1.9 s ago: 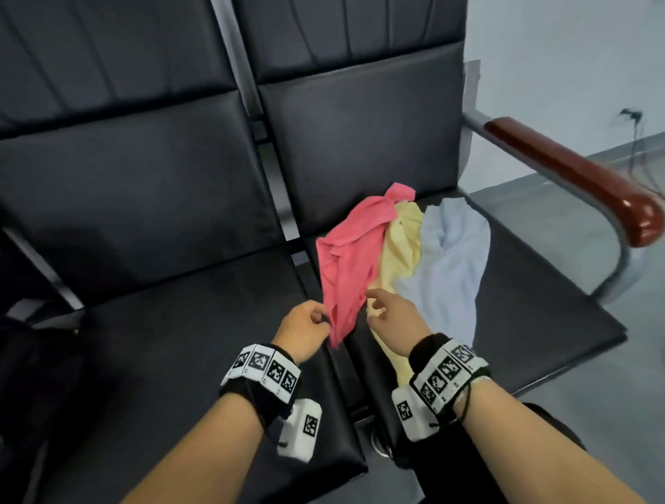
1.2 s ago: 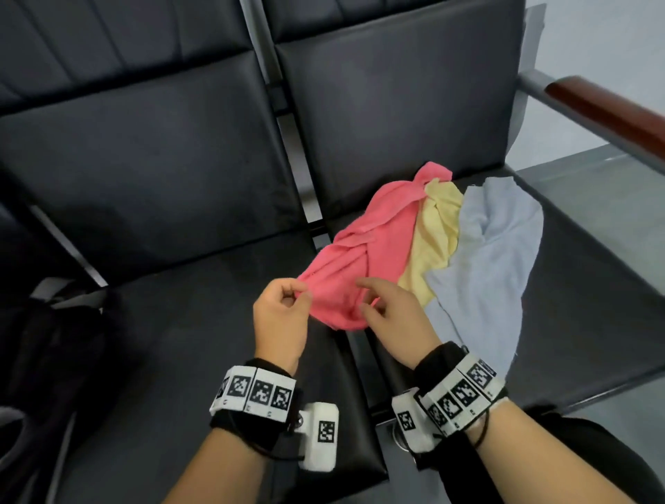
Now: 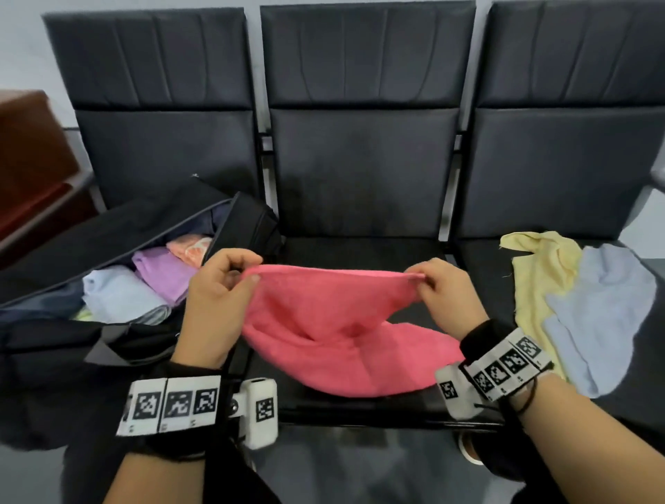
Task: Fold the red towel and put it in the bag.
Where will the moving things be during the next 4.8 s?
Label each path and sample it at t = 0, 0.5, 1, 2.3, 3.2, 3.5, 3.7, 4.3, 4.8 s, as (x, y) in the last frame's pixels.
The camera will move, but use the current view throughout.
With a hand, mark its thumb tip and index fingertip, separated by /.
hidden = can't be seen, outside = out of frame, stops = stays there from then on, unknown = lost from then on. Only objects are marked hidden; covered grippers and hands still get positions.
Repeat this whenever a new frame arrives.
red towel: (338, 333) (337, 356) (352, 343) (366, 295) (362, 322) (351, 337) (356, 356) (358, 352) (350, 350)
left hand: (255, 281)/(261, 260) (310, 287)/(321, 275) (323, 318)/(336, 301) (254, 288)/(251, 288) (300, 318)/(316, 313) (284, 315)/(299, 294) (337, 328)/(368, 311) (308, 317)/(324, 314) (323, 310)/(322, 296)
right hand: (422, 287)/(402, 282) (346, 313)/(334, 283) (371, 277)/(365, 275) (481, 237)/(479, 239) (395, 269)/(391, 274) (384, 306)/(375, 279) (363, 330)/(351, 299) (389, 353)/(388, 345) (383, 335)/(356, 324)

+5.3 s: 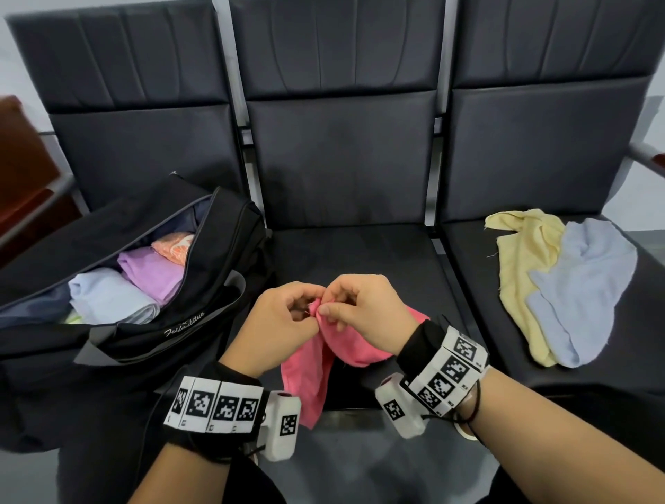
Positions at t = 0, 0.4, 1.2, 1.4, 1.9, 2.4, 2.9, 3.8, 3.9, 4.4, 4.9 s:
red towel: (330, 348) (329, 349) (296, 325) (285, 305) (308, 268) (329, 282) (336, 205) (350, 332) (347, 328) (348, 328) (367, 335)
left hand: (317, 321)/(334, 300) (326, 315)/(331, 299) (206, 241)/(223, 219) (165, 221)/(180, 195) (143, 205)/(157, 185) (181, 199)/(196, 187) (193, 189)/(205, 176) (255, 304)/(266, 297) (256, 295)/(266, 288) (268, 338)/(276, 330) (287, 340)/(297, 336)
right hand: (321, 310)/(326, 310) (320, 301)/(326, 305) (382, 319)/(391, 313) (399, 277)/(413, 278) (437, 190)/(441, 187) (461, 166)/(459, 163) (474, 159)/(472, 153) (435, 284)/(433, 284) (431, 277)/(430, 278) (419, 320)/(428, 315) (438, 313)/(433, 309)

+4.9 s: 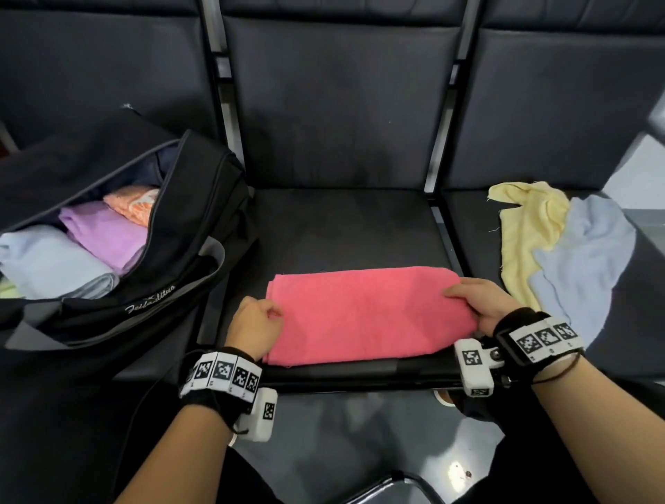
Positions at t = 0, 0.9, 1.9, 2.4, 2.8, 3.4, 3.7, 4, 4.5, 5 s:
red towel: (364, 315) (318, 315) (315, 303) (315, 300) (330, 318) (333, 327) (333, 328) (332, 315) (273, 277) (124, 253)
left hand: (274, 318)/(285, 314) (276, 325)/(292, 283) (294, 333)/(304, 327) (284, 333)/(284, 329) (291, 312)/(287, 313) (293, 316)/(287, 310) (288, 321)/(288, 311) (333, 327)/(331, 266) (271, 266)/(265, 238) (50, 251)/(57, 247)
right hand: (442, 294)/(437, 289) (344, 329)/(333, 311) (354, 339)/(338, 320) (361, 318)/(351, 309) (369, 302)/(367, 286) (364, 312)/(366, 303) (362, 312)/(372, 311) (334, 304)/(336, 290) (279, 271)/(279, 224) (116, 244)/(109, 221)

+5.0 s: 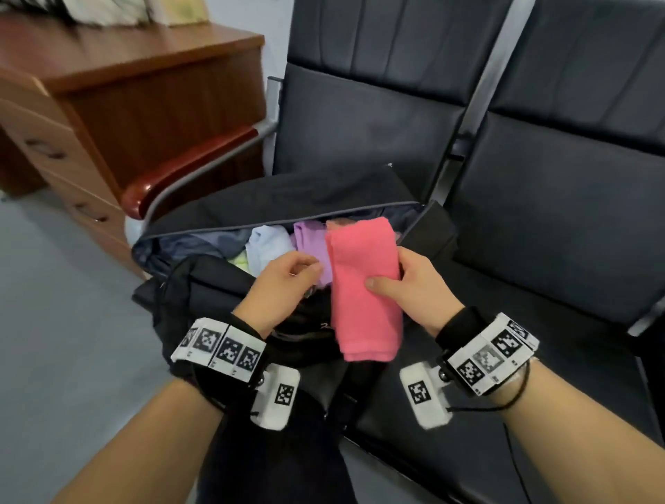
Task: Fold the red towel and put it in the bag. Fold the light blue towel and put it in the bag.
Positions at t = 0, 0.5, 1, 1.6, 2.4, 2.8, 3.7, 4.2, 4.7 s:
red towel: (364, 289) (246, 213) (222, 263) (224, 256) (256, 268) stops
light blue striped towel: outside outside outside outside outside outside outside outside (607, 446)
left hand: (318, 265)/(320, 263) (208, 254)/(213, 266) (200, 279)/(209, 286) (205, 274)/(214, 282) (246, 247)/(249, 237) (547, 336)/(550, 329) outside outside (545, 363)/(550, 376)
right hand: (367, 282)/(369, 262) (254, 214)/(264, 197) (230, 274)/(231, 268) (242, 266)/(232, 220) (321, 261)/(318, 231) (633, 402)/(627, 371) outside outside (580, 407)/(581, 367)

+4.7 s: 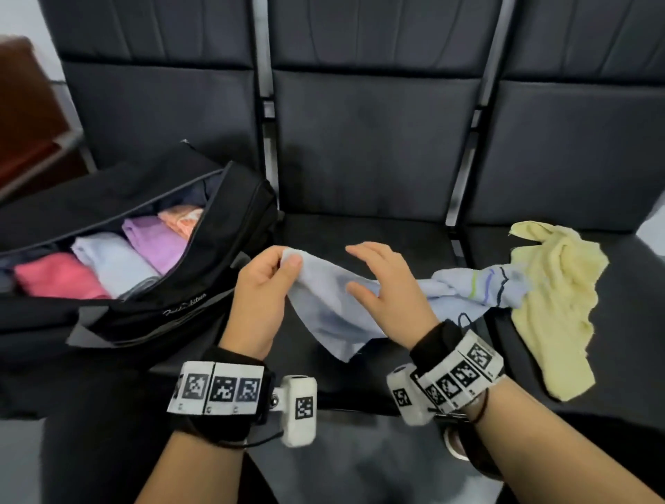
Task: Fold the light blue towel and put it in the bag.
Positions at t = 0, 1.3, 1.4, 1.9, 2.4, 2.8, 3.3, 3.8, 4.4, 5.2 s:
light blue striped towel: (359, 301) (364, 331) (361, 337) (365, 326) (352, 291) (377, 309) (365, 360) (364, 363) (337, 316) (356, 299)
left hand: (298, 257)/(307, 267) (293, 277)/(314, 265) (316, 277)/(341, 269) (326, 256)/(333, 260) (258, 197)/(269, 189) (325, 224)/(335, 207) (361, 277)/(365, 267) (359, 283)/(369, 274) (273, 228)/(290, 218) (210, 195)/(231, 176)
right hand: (352, 283)/(347, 253) (392, 264)/(386, 273) (383, 271)/(378, 285) (396, 314)/(401, 325) (433, 295)/(434, 297) (433, 284)/(419, 280) (366, 283)/(379, 294) (363, 283)/(367, 296) (427, 320)/(428, 318) (468, 237)/(471, 241)

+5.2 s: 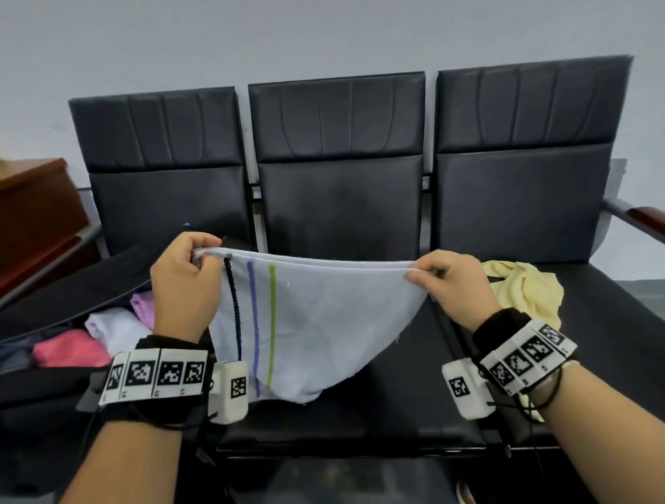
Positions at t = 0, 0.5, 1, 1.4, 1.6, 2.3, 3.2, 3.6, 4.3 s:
light blue striped towel: (312, 322) (344, 303) (341, 262) (341, 328) (347, 380) (345, 372) (349, 372) (320, 376) (314, 375)
left hand: (206, 261)/(221, 246) (191, 235)/(207, 222) (220, 228)/(231, 220) (249, 331)/(257, 332) (259, 379)/(263, 379) (268, 342)/(273, 331) (292, 367)/(301, 363) (299, 377)/(297, 367) (276, 394)/(283, 365)
right hand: (409, 274)/(411, 277) (471, 203)/(469, 205) (443, 193)/(437, 192) (433, 324)/(433, 329) (434, 352)/(434, 356) (409, 320)/(410, 314) (396, 350)/(386, 338) (323, 372)/(321, 355) (335, 412)/(324, 402)

